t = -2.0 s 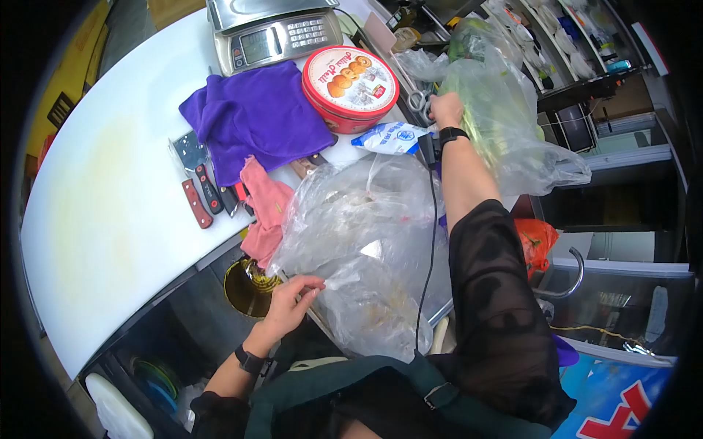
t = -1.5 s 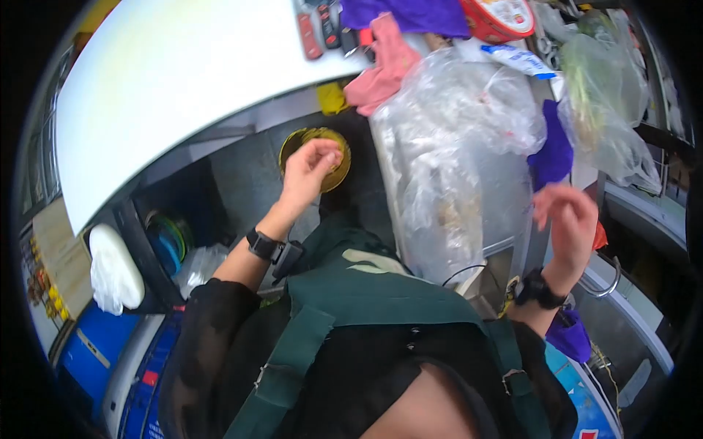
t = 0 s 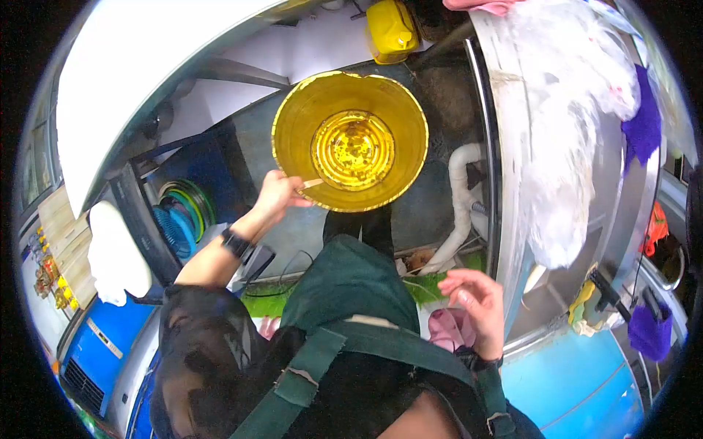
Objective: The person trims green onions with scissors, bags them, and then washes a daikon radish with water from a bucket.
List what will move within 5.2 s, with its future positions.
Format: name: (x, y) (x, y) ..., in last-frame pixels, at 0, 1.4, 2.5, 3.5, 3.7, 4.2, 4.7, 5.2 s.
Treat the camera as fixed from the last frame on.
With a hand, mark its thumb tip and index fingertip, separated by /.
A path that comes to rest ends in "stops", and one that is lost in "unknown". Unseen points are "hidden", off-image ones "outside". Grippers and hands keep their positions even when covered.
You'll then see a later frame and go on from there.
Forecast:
metal bucket with gold interior: (349, 143) (426, 254) (624, 205) (677, 203) (665, 222) (658, 261) (639, 282) (617, 300)
small clear plastic bag: (560, 187) (507, 211) (598, 206) (643, 186) stops
left hand: (304, 181)/(311, 177) outside unknown
right hand: (458, 295)/(452, 274) (521, 229)/(537, 212) (621, 247)/(628, 232) (672, 216)/(671, 206) (619, 287)/(619, 273) (609, 317)/(609, 313) (611, 309)/(607, 308) (608, 312)/(603, 309)

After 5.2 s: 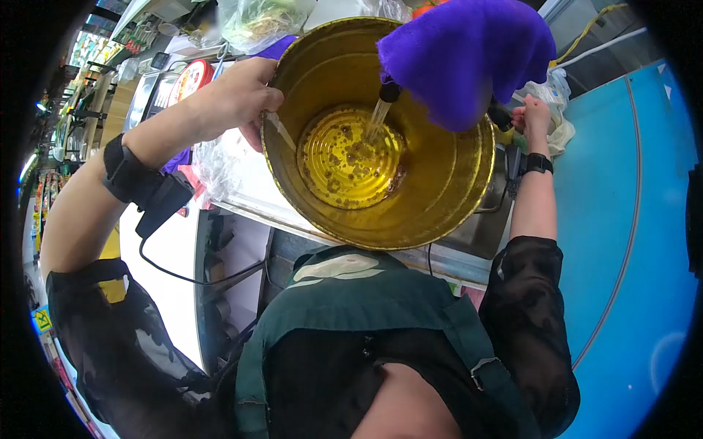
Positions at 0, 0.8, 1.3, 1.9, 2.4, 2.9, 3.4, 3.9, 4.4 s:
metal bucket with gold interior: (373, 137) (351, 119) (351, 118) (351, 117) (351, 120) (350, 119) (351, 133) (341, 118) (330, 129)
copper faucet lever: (514, 119) (512, 98) (515, 98) (514, 96) (512, 96) (514, 97) (509, 108) (519, 111) (519, 111)
left hand: (278, 100)/(288, 93) (263, 88)/(268, 75) (260, 85)/(258, 69) (261, 84)/(256, 69) (262, 83)/(257, 70) (261, 85)/(256, 74) (262, 81)/(272, 60) (227, 68)/(238, 54) (225, 92)/(232, 74)
right hand: (527, 93)/(522, 99) (527, 94)/(521, 100) (526, 94)/(521, 99) (526, 93)/(521, 99) (525, 92)/(521, 98) (525, 93)/(521, 99) (523, 101)/(525, 99) (434, 194)/(433, 180) (428, 174)/(426, 170)

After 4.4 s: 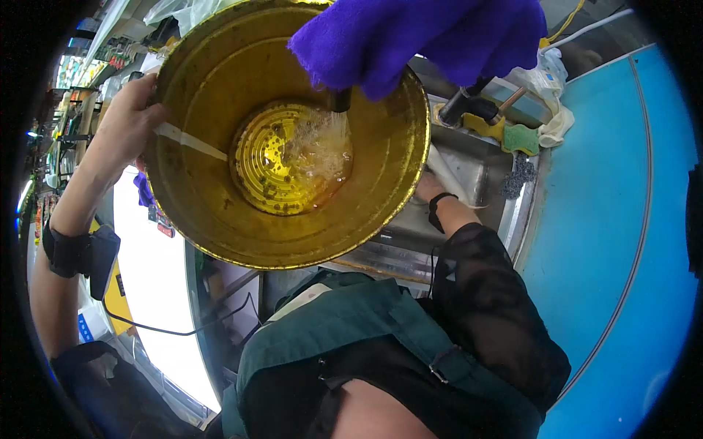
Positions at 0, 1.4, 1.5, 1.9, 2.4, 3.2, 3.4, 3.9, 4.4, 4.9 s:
metal bucket with gold interior: (286, 137) (286, 142) (287, 142) (288, 142) (257, 137) (299, 195) (308, 191) (305, 200) (318, 239) (326, 274)
white daikon radish: (445, 176) (434, 161) (435, 163) (447, 212) (459, 203) (411, 229) (415, 226) (394, 222) (407, 231) (421, 244)
left hand: (163, 108)/(173, 87) (160, 118)/(169, 101) (159, 118)/(167, 101) (163, 116)/(166, 104) (149, 106)/(156, 91) (327, 114)/(299, 114) (330, 199)/(342, 163) (349, 237)/(331, 193) (377, 246)/(359, 205) (406, 259)/(383, 213)
right hand: (415, 180)/(414, 176) (432, 185)/(447, 159) (434, 182)/(447, 160) (432, 186)/(433, 183) (449, 224)/(456, 195) (403, 280)/(398, 220) (404, 270)/(398, 215) (384, 263)/(383, 214) (402, 276)/(388, 226) (418, 289)/(399, 236)

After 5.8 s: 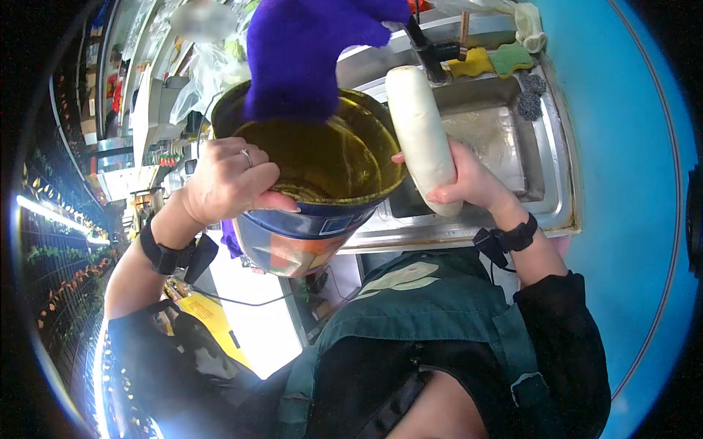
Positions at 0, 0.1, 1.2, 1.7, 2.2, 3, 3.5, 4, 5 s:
metal bucket with gold interior: (305, 176) (303, 172) (255, 179) (248, 191) (245, 215) (242, 207) (241, 210) (230, 311) (305, 294)
white daikon radish: (423, 139) (424, 134) (364, 93) (360, 114) (451, 63) (454, 47) (479, 156) (430, 335) (434, 254)
copper faucet lever: (465, 29) (465, 29) (465, 29) (465, 29) (456, 36) (447, 35) (441, 35) stops
left hand: (289, 209)/(250, 185) (280, 218)/(242, 196) (261, 252)/(239, 246) (245, 262)/(235, 257) (251, 293)/(240, 287) (221, 283)/(207, 251) (238, 271)/(233, 264) (178, 263)/(175, 247) (339, 237)/(310, 214)
right hand: (431, 197)/(409, 136) (429, 195)/(408, 130) (366, 180)/(346, 129) (352, 195)/(346, 118) (431, 82)/(442, 41) (436, 59)/(448, 34) (456, 182)/(472, 129) (399, 358)/(431, 290) (432, 301)/(417, 244)

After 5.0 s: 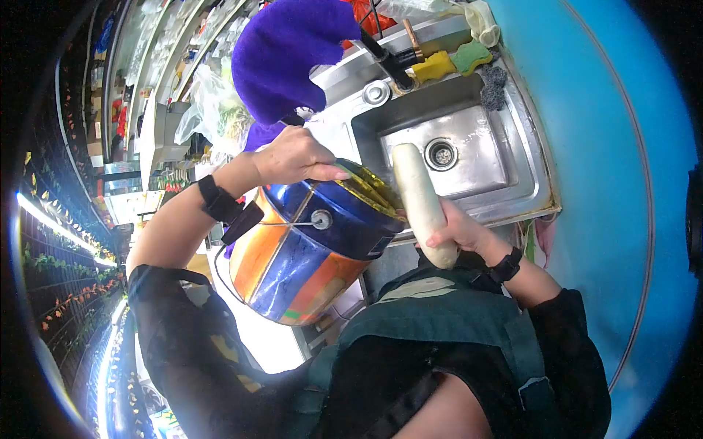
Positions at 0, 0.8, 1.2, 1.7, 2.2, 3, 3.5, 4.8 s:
metal bucket with gold interior: (313, 241) (328, 223) (324, 242) (266, 278) (298, 326) (367, 252) (334, 293) (289, 229)
white daikon radish: (424, 205) (448, 204) (440, 204) (393, 194) (360, 204) (378, 202) (381, 187) (389, 211)
left hand: (341, 180)/(317, 170) (405, 157)/(372, 148) (383, 178)/(351, 167) (271, 328)/(238, 314) (308, 351)/(297, 344) (382, 276)/(382, 274) (338, 319)/(334, 316) (383, 179)/(354, 163)
right hand: (427, 246)/(409, 202) (453, 234)/(435, 206) (449, 235)/(425, 206) (413, 233)/(377, 192) (367, 221)/(357, 196) (377, 216)/(379, 191) (381, 200)/(379, 175) (400, 227)/(376, 216)

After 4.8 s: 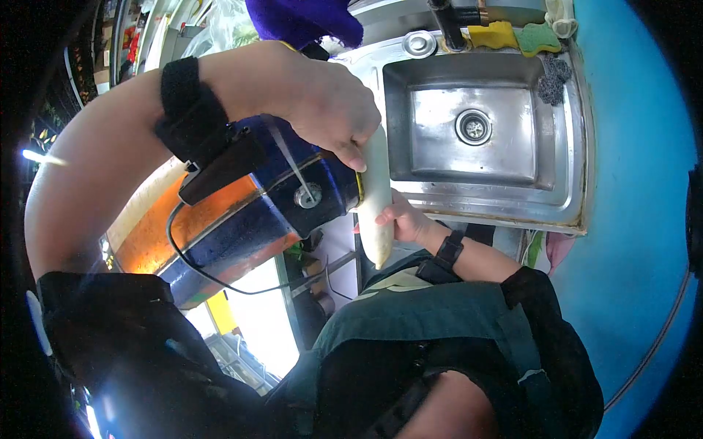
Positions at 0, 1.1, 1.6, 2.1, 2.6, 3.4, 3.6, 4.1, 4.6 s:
metal bucket with gold interior: (242, 203) (229, 204) (272, 270) (344, 236) (364, 176) hidden hidden hidden hidden
white daikon radish: (376, 195) (323, 194) (301, 242) (325, 227) (360, 210) (370, 197) (362, 190) (409, 151) (489, 49)
copper faucet lever: (482, 9) (482, 9) (482, 9) (482, 9) (482, 9) (482, 9) (482, 9) (482, 9) outside
left hand: (366, 168)/(332, 136) (227, 250)/(209, 237) (264, 300)/(259, 299) (352, 252)/(352, 252) (381, 179)/(382, 179) (386, 194)/(387, 193) (392, 205)/(393, 202) (288, 203)/(290, 184) (339, 68)/(313, 42)
right hand: (382, 220)/(360, 196) (335, 231)/(309, 198) (307, 266)/(301, 241) (321, 253)/(337, 223) (356, 241)/(369, 209) (362, 231)/(377, 199) (354, 225)/(370, 192) (391, 166)/(412, 147) (515, 62)/(494, 39)

